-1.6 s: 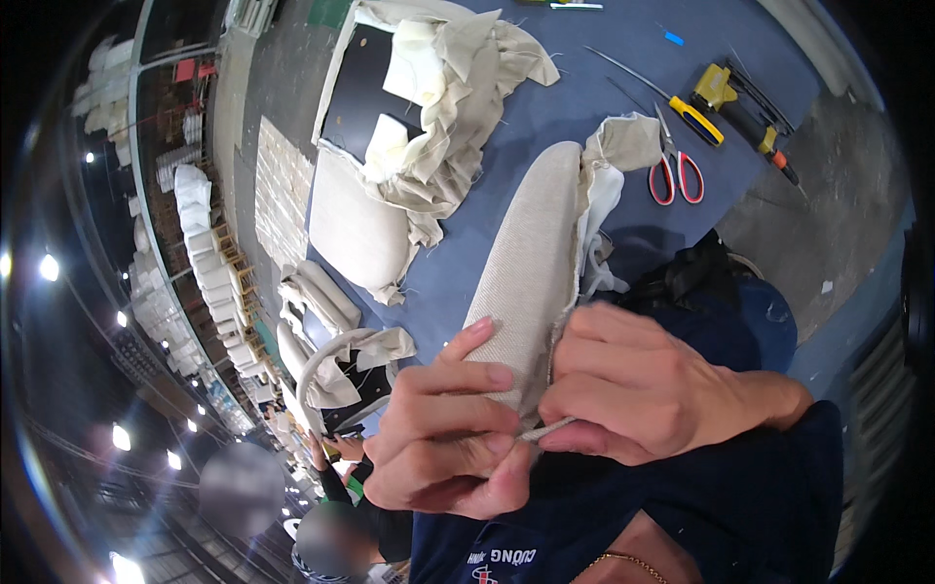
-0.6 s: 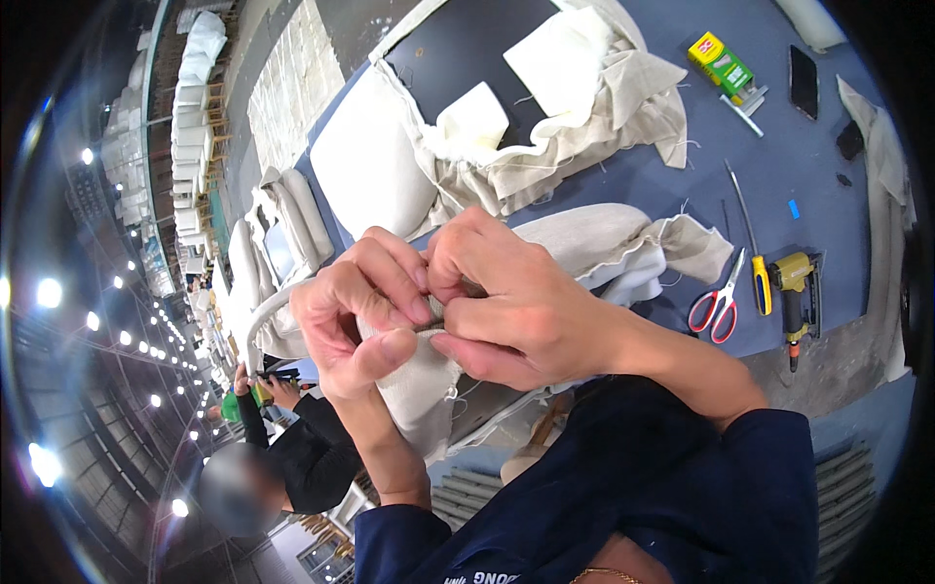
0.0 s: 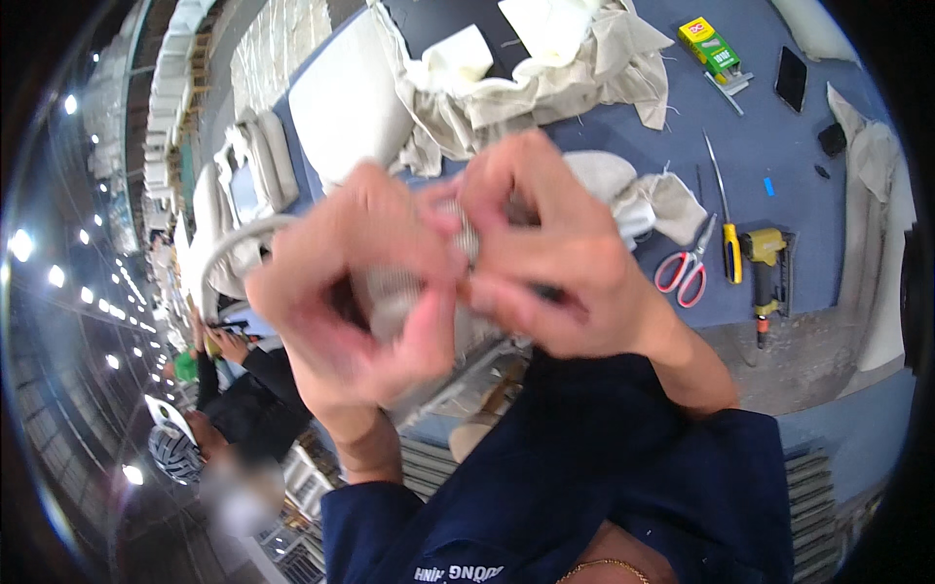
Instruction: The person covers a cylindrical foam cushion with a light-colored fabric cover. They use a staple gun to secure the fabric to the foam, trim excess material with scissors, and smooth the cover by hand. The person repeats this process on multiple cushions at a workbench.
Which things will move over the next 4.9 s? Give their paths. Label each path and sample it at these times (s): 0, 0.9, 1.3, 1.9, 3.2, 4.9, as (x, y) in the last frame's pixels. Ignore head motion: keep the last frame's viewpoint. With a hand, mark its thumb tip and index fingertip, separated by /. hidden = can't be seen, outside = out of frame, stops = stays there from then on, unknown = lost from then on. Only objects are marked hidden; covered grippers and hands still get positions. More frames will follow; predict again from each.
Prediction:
beige fabric-covered seat cushion with black backing: (453, 314) (476, 378) (465, 263) (456, 113) (526, 271) (513, 393)
yellow pneumatic staple gun: (767, 272) (767, 272) (767, 272) (767, 272) (797, 260) (780, 231)
left hand: (442, 284)/(441, 257) (516, 279)/(519, 283) (486, 209)/(483, 140) (470, 109)/(450, 46) (678, 96)/(659, 0) (722, 422)/(686, 372)
right hand: (467, 291)/(493, 272) (525, 333)/(555, 262) (511, 219)/(539, 214) (482, 115)/(518, 128) (751, 243)/(762, 208) (732, 226)/(743, 215)

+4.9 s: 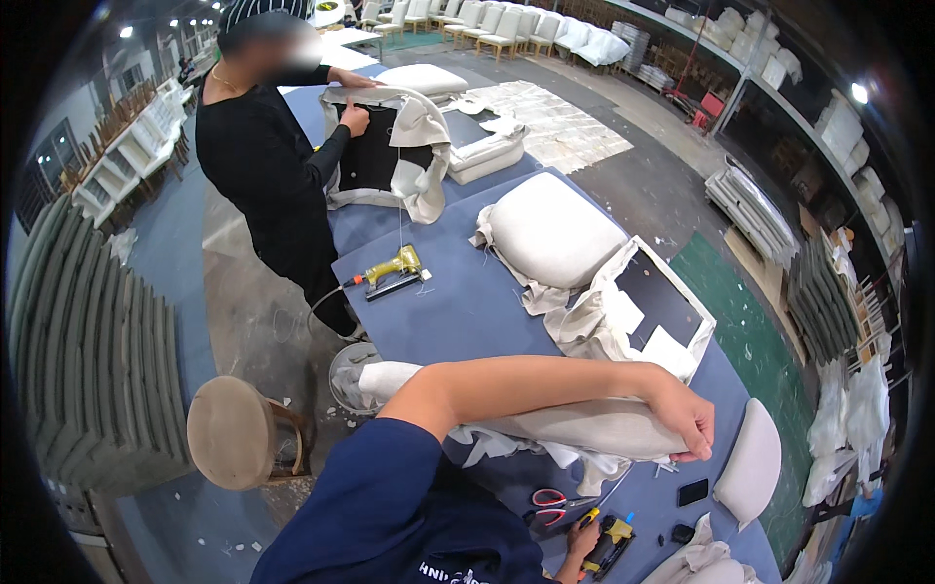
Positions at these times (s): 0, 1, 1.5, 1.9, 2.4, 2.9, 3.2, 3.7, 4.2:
beige fabric-covered seat cushion with black backing: (548, 431) (593, 419) (565, 433) (586, 434) (577, 436) (568, 454) (566, 460) (611, 407) (592, 403)
yellow-handled screwdriver: (592, 514) (677, 502) (689, 520) (754, 529) (746, 433) (797, 414) (788, 411) (685, 531) (609, 508)
left hand: (703, 466)/(676, 464) (722, 417)/(710, 423) (704, 454)/(695, 448) (734, 421)/(698, 450) (719, 418)/(694, 445) (712, 434)/(701, 455) (708, 440)/(700, 459) (698, 406)/(673, 416) (704, 360)/(694, 374)
right hand: (581, 521)/(591, 523) (690, 506)/(691, 500) (704, 522)/(704, 511) (757, 512)/(766, 511) (758, 426)/(762, 425) (765, 390)/(780, 384) (752, 389)/(766, 388) (696, 520)/(694, 519) (611, 506)/(626, 504)

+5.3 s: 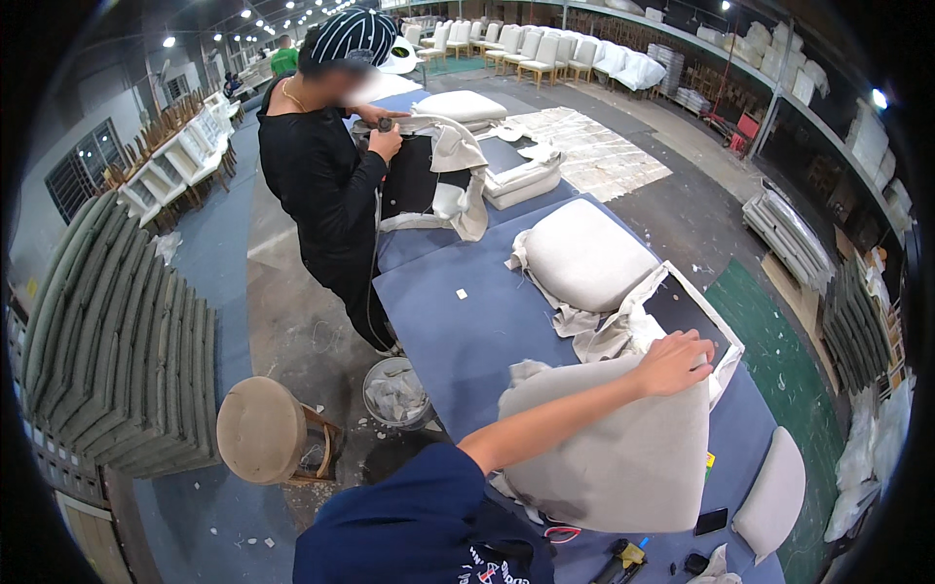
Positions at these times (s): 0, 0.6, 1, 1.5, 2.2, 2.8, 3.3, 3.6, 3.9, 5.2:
beige fabric-covered seat cushion with black backing: (614, 445) (644, 455) (681, 504) (701, 532) (705, 532) (716, 520) (710, 508) (668, 497) (658, 487) (683, 516)
thin metal upholstery needle: hidden hidden (741, 523) (719, 522) (702, 509) (701, 502) (690, 496) (705, 482) (694, 451) (736, 522)
left hand: (707, 370)/(703, 357) (714, 406)/(709, 420) (747, 440)/(729, 451) (746, 493)/(735, 492) (743, 492)/(731, 489) (739, 484)/(729, 480) (707, 493)/(725, 468) (656, 483)/(691, 456) (693, 418)/(691, 413) (683, 530)/(731, 473)
right hand: outside (719, 577)/(722, 565) (730, 527)/(736, 504) (718, 527)/(719, 527) (706, 512)/(695, 516) (696, 513)/(689, 530) (688, 508)/(685, 517) (703, 493)/(702, 498) (702, 458)/(694, 462) (735, 528)/(718, 529)

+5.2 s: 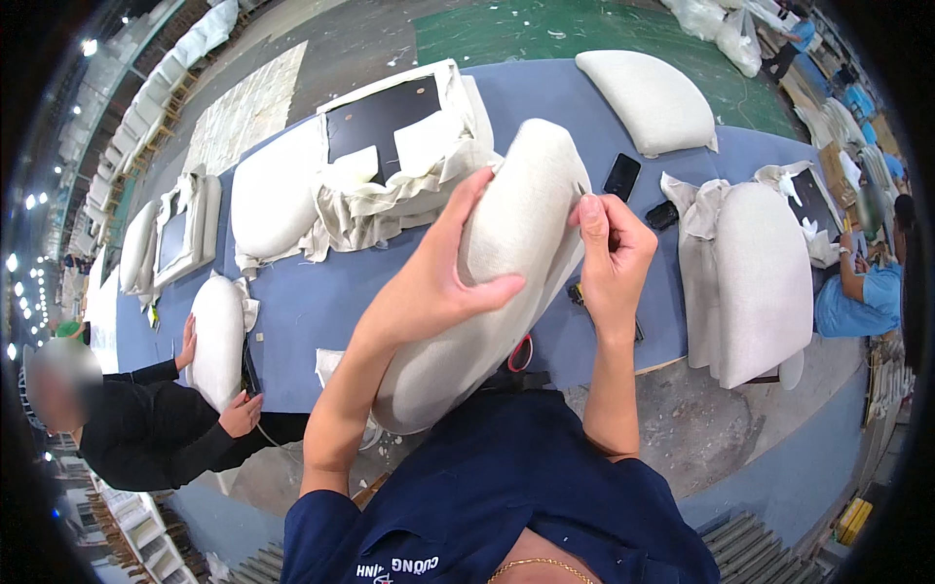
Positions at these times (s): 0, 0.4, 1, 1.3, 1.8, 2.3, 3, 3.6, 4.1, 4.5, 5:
beige fabric-covered seat cushion with black backing: (497, 277) (525, 284) (398, 307) (519, 273) (500, 307) (445, 301) (335, 321) (347, 273) (349, 259) (357, 258) (348, 271)
yellow pneumatic staple gun: (584, 299) (584, 299) (584, 299) (584, 299) hidden hidden hidden (599, 302) (598, 294) (480, 233) (424, 194)
thin metal upholstery needle: (583, 191) hidden hidden hidden hidden hidden hidden hidden (422, 319) (422, 319) hidden
left hand: (519, 288)/(489, 171) (544, 326)/(522, 209) (380, 256)/(343, 214) (507, 204)/(492, 171) (470, 261)/(478, 264) (364, 296)/(394, 273) (271, 363)/(265, 363) (376, 226)/(339, 186) (370, 105)/(383, 133) (381, 111)/(399, 143) (391, 127)/(396, 126)
right hand: (589, 199)/(578, 220) (628, 236)/(609, 266) (547, 252)/(559, 238) (508, 224)/(552, 152) (565, 325)/(604, 222) (503, 380)/(498, 275) (554, 227)/(554, 212) (590, 329)/(609, 303) (590, 306)/(599, 282) (488, 260)/(498, 241) (447, 224)/(456, 211)

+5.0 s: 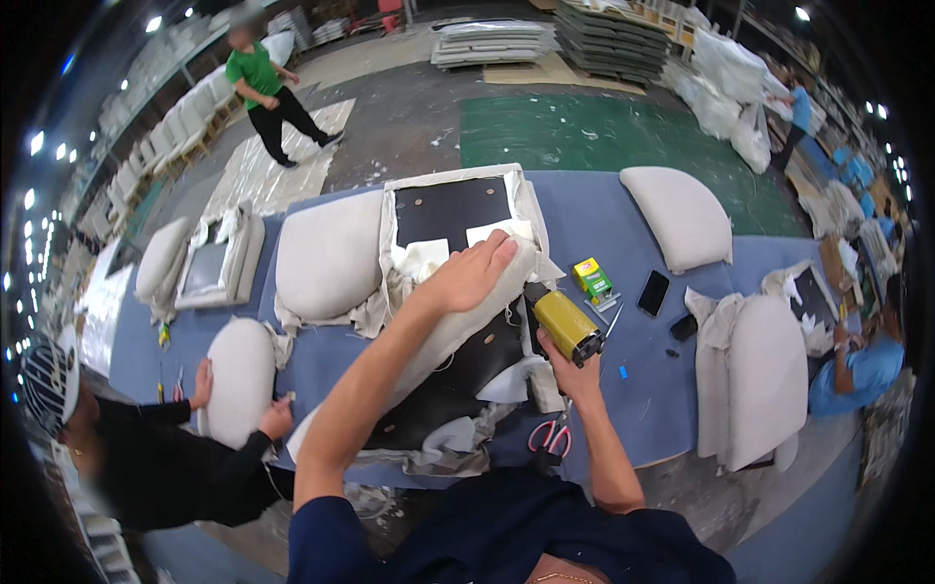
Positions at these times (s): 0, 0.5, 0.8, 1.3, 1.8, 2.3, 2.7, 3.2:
beige fabric-covered seat cushion with black backing: (446, 365) (437, 363) (437, 362) (440, 361) (430, 382) (450, 376) (456, 362) (434, 395)
yellow pneumatic staple gun: (564, 324) (559, 299) (548, 312) (549, 317) (561, 306) (544, 320) (561, 321) (547, 334)
left hand: (514, 247)/(502, 240) (514, 271)/(525, 225) (510, 287)/(534, 230) (494, 279)/(501, 222) (500, 281)/(498, 235) (480, 303)/(523, 238) (461, 263)/(464, 254) (467, 328)/(458, 270)
right hand: (538, 337)/(544, 325) (547, 314)/(552, 300) (541, 326)/(546, 308) (532, 336)/(539, 320) (532, 327)/(536, 318) (516, 342)/(524, 326) (521, 351)/(528, 339) (508, 363)/(516, 346)

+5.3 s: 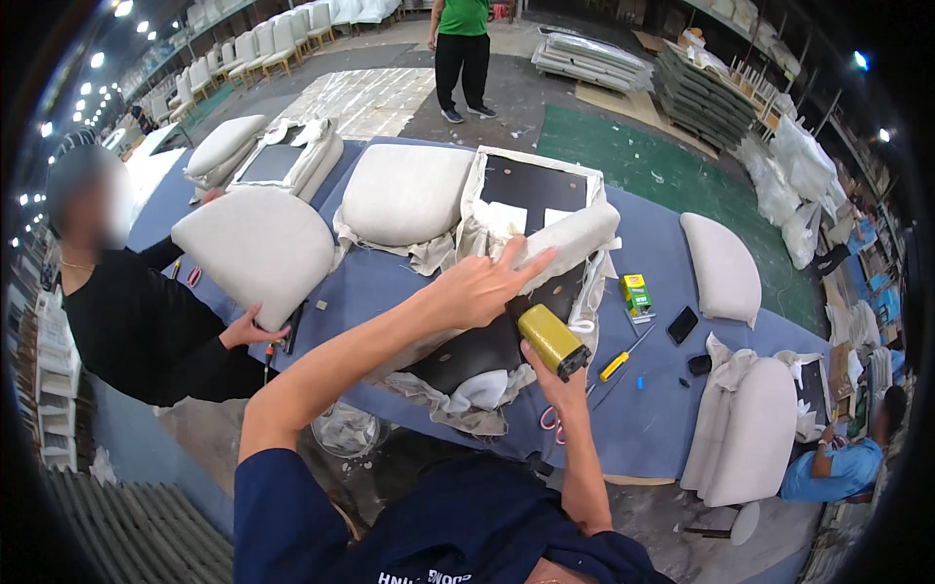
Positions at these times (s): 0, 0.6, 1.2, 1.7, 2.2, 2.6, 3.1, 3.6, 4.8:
beige fabric-covered seat cushion with black backing: (489, 336) (475, 311) (524, 266) stops
yellow pneumatic staple gun: (551, 342) (467, 343) (564, 397) (558, 419) (611, 464) (606, 460) (618, 450) (637, 366) (574, 376)
strip of metal staples: (631, 324) (631, 324) (631, 324) (631, 324) (632, 320) (633, 317) (613, 344) (582, 339) hidden
left hand: (500, 300)/(552, 248) (452, 266)/(445, 237) (547, 299)/(556, 281) (543, 449)/(550, 436) (616, 369)/(614, 367) (609, 327)/(616, 325) (608, 349)/(606, 346) (590, 340)/(592, 335) (529, 386)/(543, 358)
right hand: (522, 347)/(532, 342) (451, 348)/(462, 340) (537, 391)/(548, 390) (550, 429)/(563, 416) (610, 442)/(614, 447) (606, 441)/(609, 445) (614, 446)/(617, 455) (624, 370)/(619, 359) (578, 389)/(570, 373)

